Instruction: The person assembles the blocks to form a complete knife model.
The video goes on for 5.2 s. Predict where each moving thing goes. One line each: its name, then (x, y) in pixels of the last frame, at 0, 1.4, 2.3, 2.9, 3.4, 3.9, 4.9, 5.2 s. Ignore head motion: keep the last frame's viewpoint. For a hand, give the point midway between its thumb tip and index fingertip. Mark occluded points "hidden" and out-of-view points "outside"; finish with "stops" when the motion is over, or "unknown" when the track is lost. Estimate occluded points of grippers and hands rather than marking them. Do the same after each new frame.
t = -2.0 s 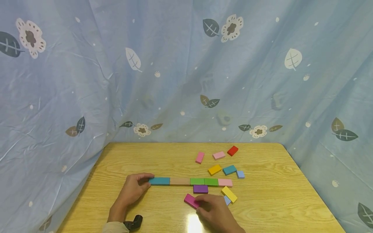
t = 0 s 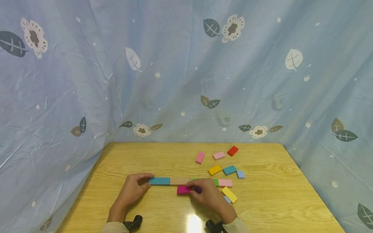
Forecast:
light yellow rectangular block: (230, 194) (230, 194) (230, 194) (230, 194) (230, 194) (230, 195) (220, 190) (208, 191)
right hand: (189, 191) (189, 191) (233, 198) (244, 200) (236, 199) (235, 199) (227, 193) (214, 193)

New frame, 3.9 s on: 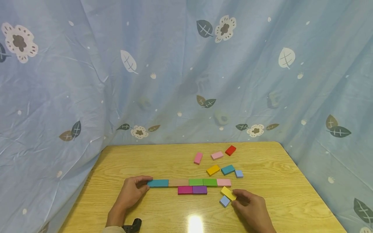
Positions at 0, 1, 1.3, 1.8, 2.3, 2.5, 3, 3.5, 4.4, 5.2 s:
light yellow rectangular block: (228, 194) (218, 189) (206, 190) (188, 198) (185, 201) (185, 201) (185, 199) stops
right hand: (234, 198) (225, 191) (212, 192) (194, 200) (190, 205) (189, 205) (187, 201) (188, 200) (224, 173) (236, 163)

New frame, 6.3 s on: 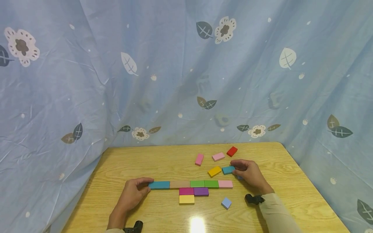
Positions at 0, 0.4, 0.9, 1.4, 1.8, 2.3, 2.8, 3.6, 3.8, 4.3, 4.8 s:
short teal rectangular block: (228, 170) (228, 167) (232, 171) (222, 187) (207, 196) (203, 199) stops
right hand: (233, 169) (234, 166) (238, 170) (228, 186) (213, 197) (207, 199) (206, 201) (205, 200) (205, 200) (218, 178) (223, 167)

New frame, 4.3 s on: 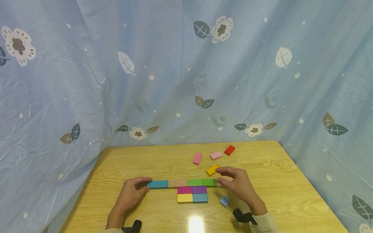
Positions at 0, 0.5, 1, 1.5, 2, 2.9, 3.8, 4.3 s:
orange-yellow rectangular block: (212, 170) (212, 170) (212, 170) (212, 170) (213, 169) (211, 183) (186, 214) (183, 213)
right hand: (217, 177) (221, 166) (218, 165) (218, 167) (217, 168) (218, 183) (191, 215) (187, 217)

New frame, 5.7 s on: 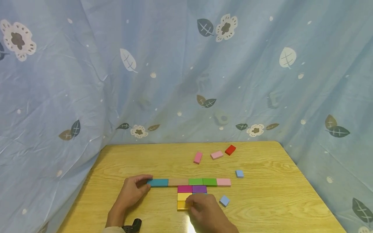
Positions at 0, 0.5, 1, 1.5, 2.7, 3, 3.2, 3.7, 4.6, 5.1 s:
red rectangular block: (230, 150) (230, 150) (230, 150) (230, 150) (235, 154) (234, 155) (236, 156) (239, 169) (207, 203) (202, 205)
left hand: (152, 182) (174, 192) (186, 210) stops
right hand: (189, 207) (218, 174) (234, 161) (237, 149) (242, 156) (240, 156) (242, 157) (246, 171) (212, 203) (205, 207)

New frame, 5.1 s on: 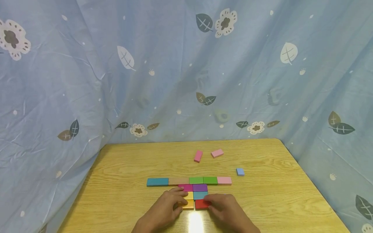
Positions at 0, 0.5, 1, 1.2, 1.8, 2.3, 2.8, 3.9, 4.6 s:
light pink rectangular block: (217, 153) (217, 153) (217, 153) (217, 153) (217, 153) (217, 153) (216, 155) (219, 165) (216, 186)
right hand: (206, 207) (205, 206) (208, 199) (216, 180) (224, 151) (221, 149) (221, 152) (225, 166) (222, 187)

